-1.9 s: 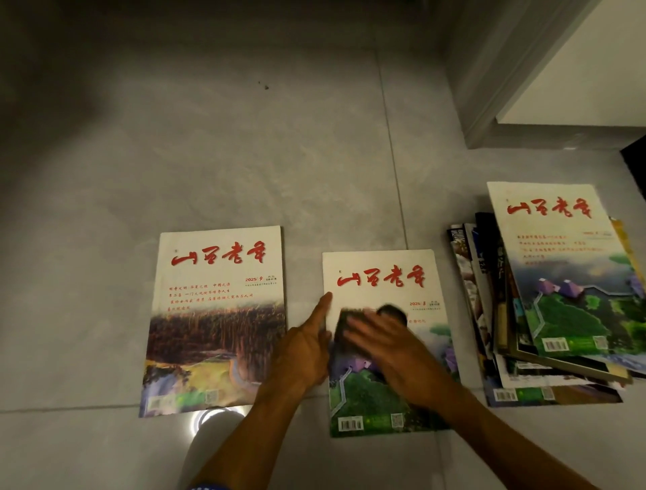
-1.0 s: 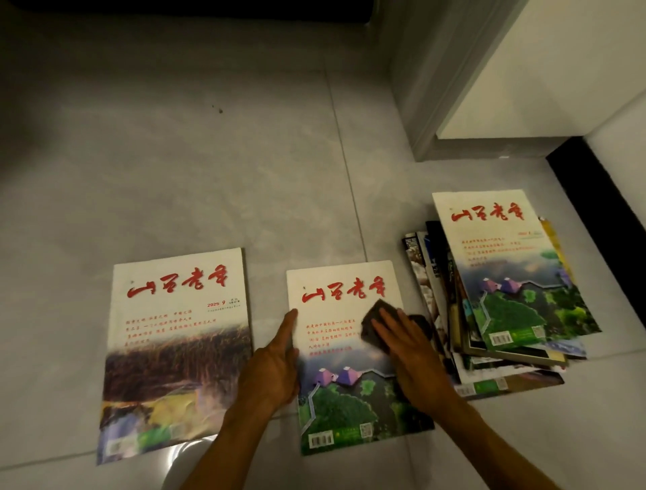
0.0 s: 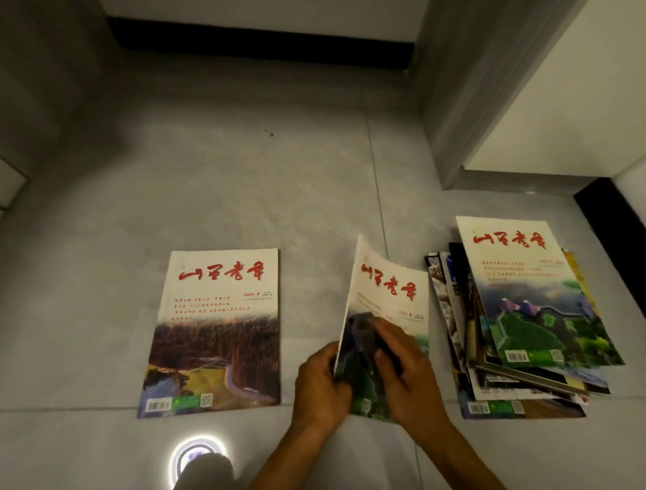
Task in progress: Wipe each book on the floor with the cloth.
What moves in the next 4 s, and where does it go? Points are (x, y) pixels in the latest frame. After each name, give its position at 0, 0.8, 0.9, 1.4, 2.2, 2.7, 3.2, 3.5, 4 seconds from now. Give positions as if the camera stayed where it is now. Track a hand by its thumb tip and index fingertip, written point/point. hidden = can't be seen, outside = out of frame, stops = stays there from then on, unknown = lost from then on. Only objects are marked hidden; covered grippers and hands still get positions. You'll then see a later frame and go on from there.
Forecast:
dark gray and blue cloth: (369, 341) (360, 301) (356, 301) (445, 292) (433, 305) (343, 333) (319, 304) (346, 291) (315, 309)
magazine with green landscape cover: (384, 331) (388, 312) (391, 309) (374, 259) (375, 351) (365, 354) stops
left hand: (351, 360)/(359, 345) (351, 319)/(347, 322) (352, 316)/(347, 324) (351, 293)/(352, 270) (336, 340)/(335, 338) (319, 349)/(320, 358) (318, 354)/(315, 358) (319, 350)/(314, 354) (310, 356)/(314, 360)
right hand: (369, 348)/(361, 319) (366, 321)/(351, 284) (364, 324)/(349, 282) (459, 280)/(451, 262) (422, 313)/(426, 292) (315, 361)/(326, 316) (332, 316)/(317, 282) (325, 305)/(331, 268) (312, 330)/(304, 301)

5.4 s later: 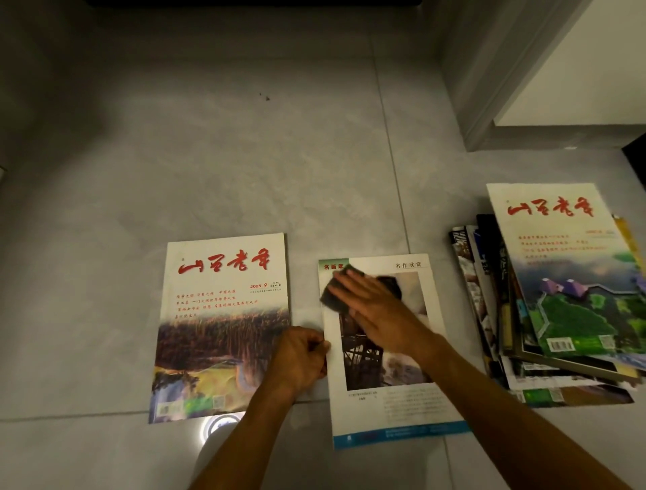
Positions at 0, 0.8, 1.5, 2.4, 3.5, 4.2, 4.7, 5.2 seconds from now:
dark gray and blue cloth: (353, 289) (417, 266) (472, 360) (404, 251) (478, 254) (600, 242) (530, 254) (499, 374)
magazine with green landscape cover: (389, 346) (384, 347) (396, 340) (399, 305) (403, 286) (383, 258) (354, 264) (366, 283)
left hand: (330, 343)/(336, 347) (328, 343)/(332, 345) (368, 332)/(371, 312) (381, 299)/(384, 294) (445, 269)/(426, 266) (337, 280)/(323, 240) (378, 254)/(387, 239) (369, 312)/(404, 286)
right hand: (355, 309)/(336, 279) (410, 283)/(401, 254) (473, 355)/(466, 327) (405, 287)/(395, 219) (470, 268)/(434, 223) (562, 248)/(548, 226) (511, 251)/(507, 227) (478, 304)/(463, 300)

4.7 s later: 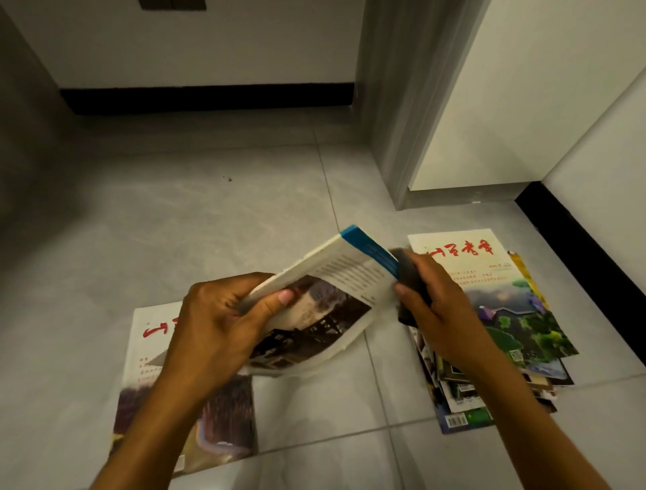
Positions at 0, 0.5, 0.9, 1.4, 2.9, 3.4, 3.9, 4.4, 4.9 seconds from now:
dark gray and blue cloth: (409, 285) (405, 384) (475, 347) (424, 425) (353, 351) (330, 349) (301, 346) (270, 343) (280, 372)
magazine with green landscape cover: (298, 311) (318, 330) (474, 242) (472, 283) stops
magazine with autumn forest cover: (185, 384) (185, 384) (185, 384) (185, 384) (316, 383) (318, 373) stops
left hand: (287, 293)/(293, 282) (308, 349)/(335, 323) (280, 349)/(293, 324) (229, 372)/(220, 356) (291, 399)/(287, 380) (291, 371)/(286, 381) (296, 403)/(261, 350) (291, 400)/(260, 353) (295, 402)/(269, 360)
right hand: (396, 284)/(392, 267) (383, 328)/(376, 328) (485, 295)/(480, 288) (412, 375)/(399, 384) (340, 378)/(350, 346) (315, 365)/(331, 335) unknown

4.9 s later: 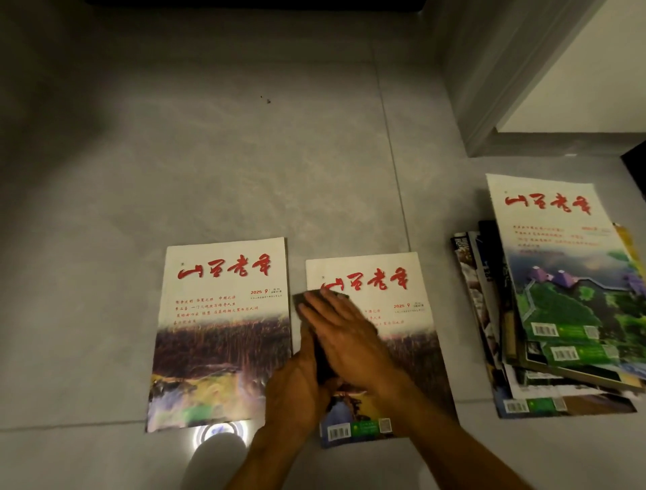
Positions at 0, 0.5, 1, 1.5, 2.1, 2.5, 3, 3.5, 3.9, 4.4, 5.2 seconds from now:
dark gray and blue cloth: (323, 331) (352, 394) (332, 364) (332, 295) (377, 322) (413, 355) (397, 367) (426, 309) (367, 341) (584, 289) (457, 318)
magazine with autumn forest cover: (376, 343) (373, 347) (372, 348) (369, 340) (373, 342) (376, 343) (382, 359) (456, 381) (476, 374) (421, 375) (406, 369)
left hand: (341, 366)/(314, 318) (313, 348)/(314, 309) (309, 324)/(313, 308) (315, 353)/(304, 305) (318, 353)/(303, 309) (322, 351)/(311, 309) (355, 379)/(354, 353) (394, 342)/(408, 336) (375, 355)/(377, 371) (341, 316)/(331, 310) (338, 356)/(334, 347)
right hand: (329, 327)/(315, 290) (340, 414)/(323, 376) (326, 391)/(309, 357) (330, 303)/(318, 275) (377, 335)/(363, 304) (405, 368)/(403, 334) (382, 352)/(384, 317) (432, 323)/(420, 291) (375, 377)/(367, 327) (560, 285)/(560, 262) (432, 376)/(432, 318)

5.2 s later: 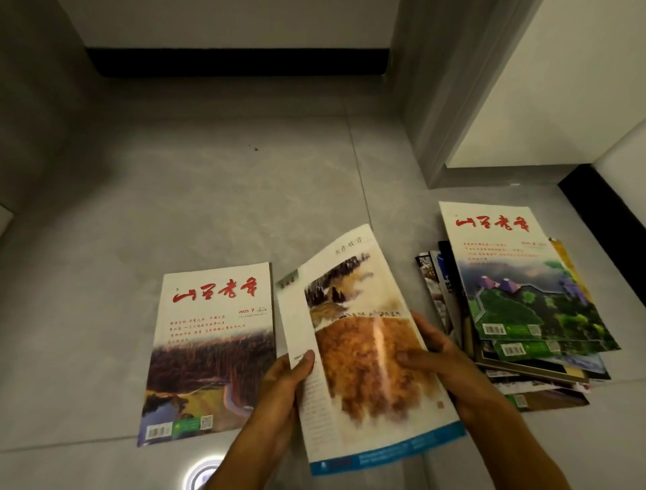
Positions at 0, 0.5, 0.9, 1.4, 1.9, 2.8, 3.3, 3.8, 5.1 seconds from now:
dark gray and blue cloth: (416, 320) (373, 338) (343, 357) (365, 309) (373, 295) (324, 321) (340, 406) (336, 309) (389, 288)
magazine with autumn forest cover: (363, 354) (359, 365) (361, 364) (359, 365) (358, 364) (363, 365) (364, 359) (361, 363) (366, 372)
left hand: (316, 360)/(315, 355) (317, 369)/(315, 362) (316, 355)/(314, 365) (320, 360)/(316, 367) (318, 358)/(313, 365) (312, 360)/(313, 372) (312, 357)/(313, 370) (312, 360)/(313, 368) (315, 356)/(315, 363)
right hand: (390, 364)/(390, 317) (372, 346)/(372, 320) (348, 400)/(337, 343) (368, 332)/(365, 294) (370, 310)/(377, 278) (328, 352)/(313, 317) (335, 423)/(315, 404) (333, 329)/(318, 308) (403, 294)/(389, 279)

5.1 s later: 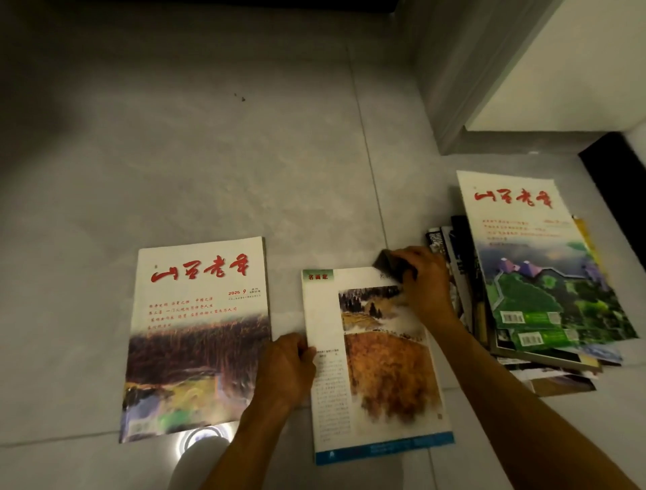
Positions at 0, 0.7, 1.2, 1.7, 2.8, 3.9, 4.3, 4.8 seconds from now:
dark gray and blue cloth: (396, 266) (442, 377) (406, 349) (422, 261) (447, 283) (464, 288) (441, 390) hidden
magazine with autumn forest cover: (371, 360) (390, 355) (381, 369) (376, 360) (392, 331) (351, 320) (413, 297) hidden
left hand: (314, 342)/(314, 349) (356, 360)/(343, 335) (350, 348)/(356, 331) (332, 331)/(344, 332) (363, 274)/(373, 273) (338, 276)/(339, 272) (379, 332)/(424, 309) (338, 338)/(367, 302)
right hand: (411, 273)/(396, 256) (460, 349)/(432, 340) (400, 339)/(416, 300) (429, 289)/(442, 242) (428, 304)/(428, 243) (448, 291)/(448, 263) (493, 301)/(437, 299) unknown

